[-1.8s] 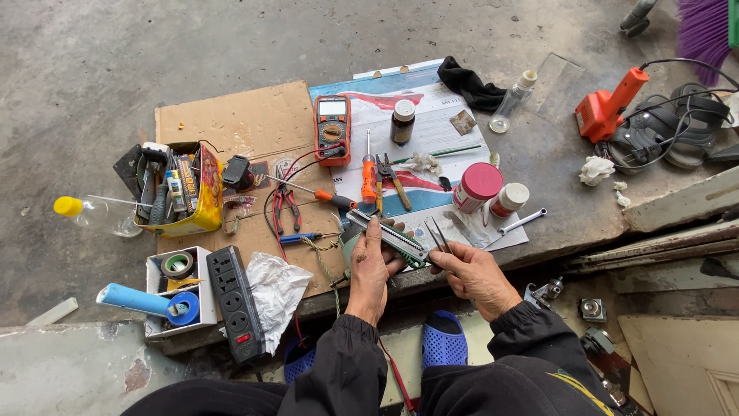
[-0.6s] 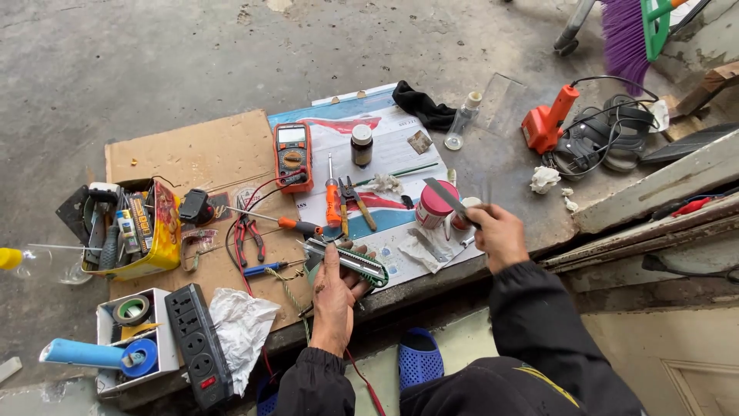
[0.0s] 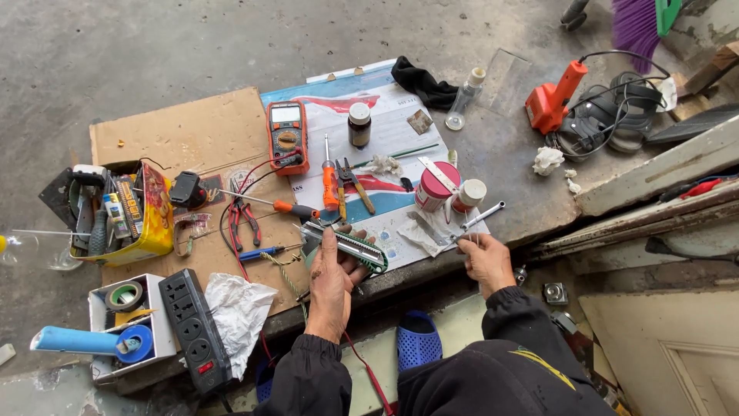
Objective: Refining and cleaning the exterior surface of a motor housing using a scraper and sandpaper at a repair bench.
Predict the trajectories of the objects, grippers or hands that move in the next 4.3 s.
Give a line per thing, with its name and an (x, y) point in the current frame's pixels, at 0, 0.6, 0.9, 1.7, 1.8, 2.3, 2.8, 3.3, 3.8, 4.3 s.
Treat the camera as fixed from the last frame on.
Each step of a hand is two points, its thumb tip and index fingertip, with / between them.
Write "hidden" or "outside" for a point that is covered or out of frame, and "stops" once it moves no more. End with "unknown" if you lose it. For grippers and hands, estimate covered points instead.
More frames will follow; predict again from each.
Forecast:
metal tweezers: (450, 230) (442, 229) (436, 226) (463, 263) (461, 263) (455, 260) (449, 259) stops
knife blade with black slider: (423, 230) (423, 230) (425, 226) (416, 254) (414, 257) (410, 258) (403, 255) stops
right hand: (460, 243)/(461, 239) (440, 243)/(449, 240) (434, 243)/(440, 244) (445, 255)/(445, 255) (443, 259)/(441, 259) (439, 259)/(437, 259) (432, 257)/(430, 257) stops

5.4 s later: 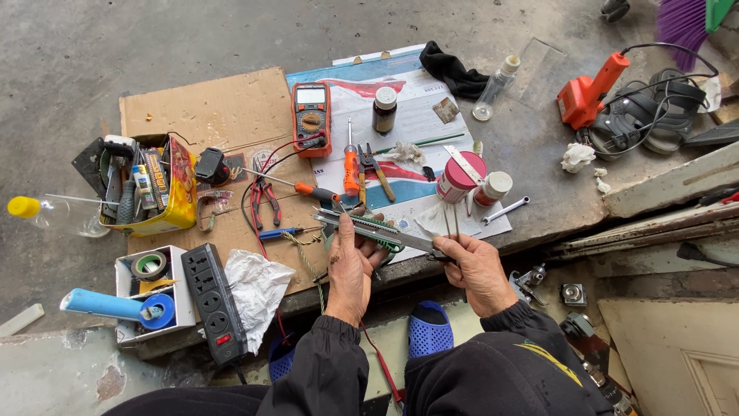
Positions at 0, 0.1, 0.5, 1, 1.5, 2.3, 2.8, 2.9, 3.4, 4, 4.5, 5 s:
metal tweezers: (454, 233) (447, 228) (439, 226) (456, 247) (451, 250) (454, 248) (452, 247) (449, 247) (432, 243) (426, 252) (418, 249) (418, 247)
knife blade with black slider: (411, 240) (406, 239) (397, 235) (405, 240) (403, 238) (406, 238) (406, 235) (403, 235) (384, 231) hidden hidden hidden
left hand: (341, 219)/(360, 212) (344, 219)/(362, 211) (379, 232)/(366, 211) (377, 234)/(367, 216) (375, 234)/(367, 217) (379, 233)/(370, 213) (380, 234)/(369, 210) (383, 234)/(369, 210) (388, 235)/(372, 209) (381, 235)/(372, 211) (385, 236)/(376, 213) (388, 237)/(381, 212)
right hand: (437, 239)/(435, 244) (432, 239)/(430, 244) (424, 233)/(421, 237) (435, 234)/(435, 240) (430, 234)/(430, 239) (437, 236)/(432, 234) (436, 234)/(431, 233) (432, 235)/(428, 235) (410, 230)/(411, 234) (412, 236)/(408, 243) (400, 235)/(404, 248) (394, 231)/(400, 249)

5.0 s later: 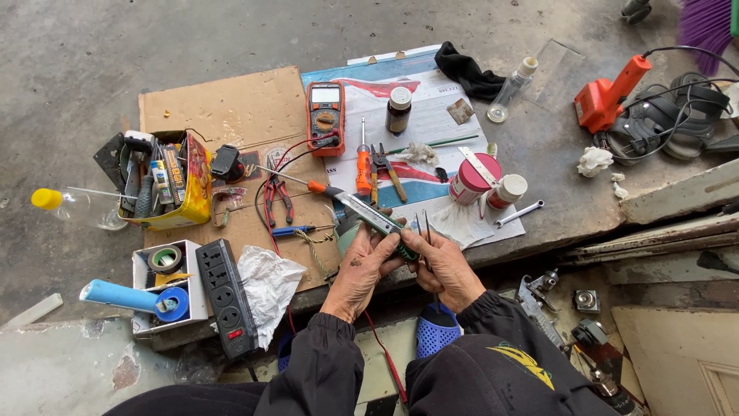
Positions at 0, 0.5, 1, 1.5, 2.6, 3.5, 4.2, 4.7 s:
green utility knife: (376, 222) (341, 215) (341, 212) (347, 211) (349, 219) (351, 218) (359, 214) (405, 236)
metal tweezers: (427, 247) (435, 189) (437, 192) (439, 196) (413, 213) (418, 248) (444, 228) (461, 216)
small black knife end cap: (441, 174) (441, 174) (431, 186) (416, 203) (396, 220) (393, 230) hidden hidden
left hand: (398, 235)/(391, 211) (360, 216)/(340, 203) (351, 212)/(347, 197) (357, 213)/(352, 197) (369, 213)/(344, 205) (371, 216)/(347, 202) (385, 221)/(376, 210) (407, 246)/(424, 246)
right hand: (404, 230)/(409, 249) (431, 194)/(437, 183) (437, 184)/(434, 178) (419, 199)/(420, 204) (400, 215)/(397, 216) (395, 227)/(393, 231) (438, 196)/(448, 189) (416, 268)/(414, 231)

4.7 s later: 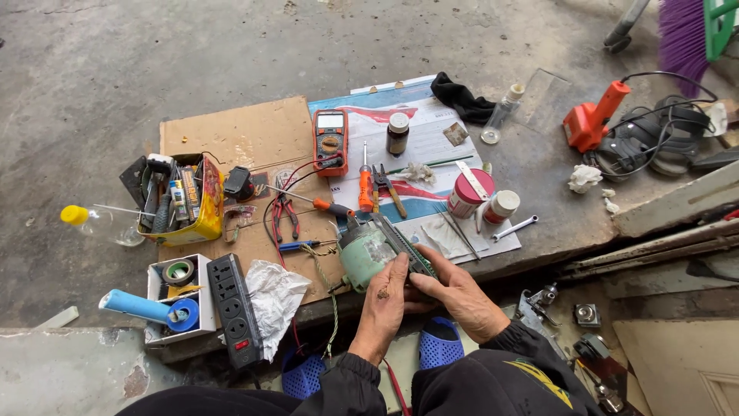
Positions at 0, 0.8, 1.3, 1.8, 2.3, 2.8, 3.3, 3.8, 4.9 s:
green utility knife: (404, 247) (432, 270) (446, 268) (425, 264) (402, 262) (412, 247) (422, 254) (439, 241) (454, 251)
pale green motor housing: (368, 257) (368, 257) (370, 256) (372, 249) (370, 245) (371, 248) (371, 240) (370, 247) (385, 264)
left hand: (406, 255)/(422, 257) (423, 265)/(432, 290) (372, 269)/(337, 257) (393, 262)/(336, 235) (387, 258)/(336, 234) (387, 256)/(338, 230) (385, 235)/(339, 226) (373, 228)/(334, 228) (290, 172)/(282, 118)
right hand: (414, 276)/(413, 243) (437, 277)/(444, 289) (441, 283)/(435, 275) (418, 264)/(415, 249) (397, 265)/(400, 250) (406, 248)/(412, 238) (417, 253)/(417, 251) (435, 245)/(436, 242) (453, 255)/(455, 227)

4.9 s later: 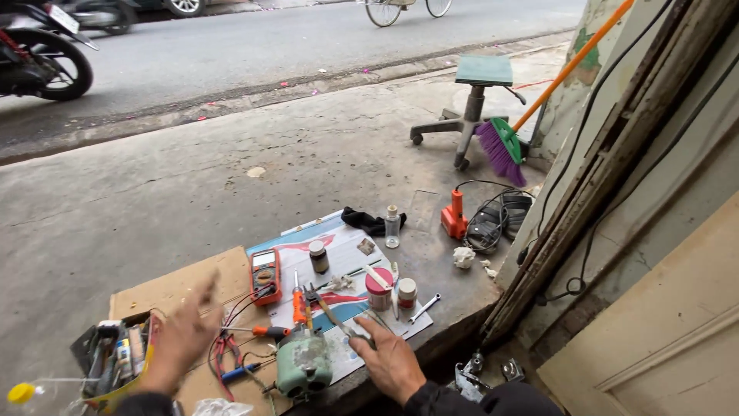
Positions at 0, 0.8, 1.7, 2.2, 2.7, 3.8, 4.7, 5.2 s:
green utility knife: (356, 336) (340, 364) (339, 366) (339, 368) (337, 371) (334, 372) (332, 359) (325, 363)
pale green motor housing: (304, 362) (290, 341) (289, 340) (293, 342) (293, 341) (294, 342) (289, 343) (288, 343)
left hand: (222, 307)/(214, 270) (312, 372)/(292, 348) (325, 373)/(303, 346) (329, 375)/(309, 346) (326, 376)/(307, 346) (324, 378)/(303, 350) (324, 375)/(305, 344) (317, 380)/(292, 349)
right hand: (351, 338)/(356, 318) (332, 371)/(338, 345) (332, 376)/(344, 356) (332, 378)/(346, 364) (328, 378)/(344, 366) (328, 379)/(338, 365) (325, 365)/(337, 359) (317, 368)/(328, 357)

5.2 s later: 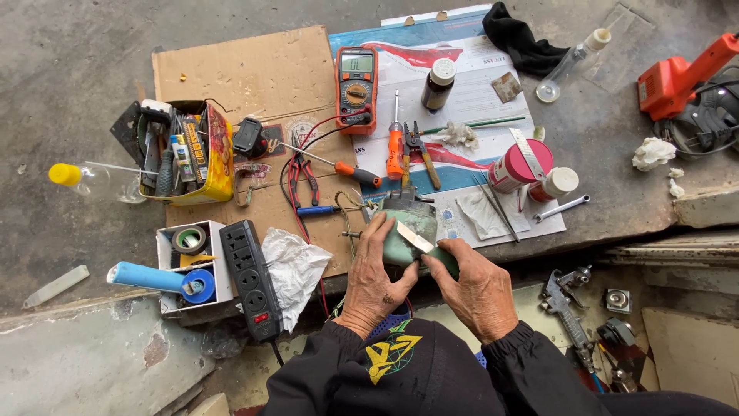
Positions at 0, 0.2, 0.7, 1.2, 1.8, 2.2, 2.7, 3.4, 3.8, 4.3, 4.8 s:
green utility knife: (436, 254) (437, 251) (437, 237) (438, 237) (440, 256) (438, 249) (436, 242) (438, 261) (440, 255) stops
left hand: (418, 264)/(394, 219) (416, 265)/(397, 222) (414, 266)/(399, 225) (415, 264)/(400, 224) (412, 235)/(391, 205) (415, 227)/(393, 202) (414, 222)/(392, 205) (404, 234)/(384, 215) (409, 236)/(385, 216) (407, 235)/(386, 218) (414, 234)/(387, 217)
right hand: (426, 258)/(439, 246) (428, 255)/(441, 243) (429, 243)/(445, 234) (430, 243)/(445, 236) (430, 263)/(444, 249) (428, 253)/(443, 246) (426, 246)/(441, 241) (432, 267)/(443, 255) (432, 259)/(445, 253) (436, 260)/(447, 254) (431, 256)/(444, 253)

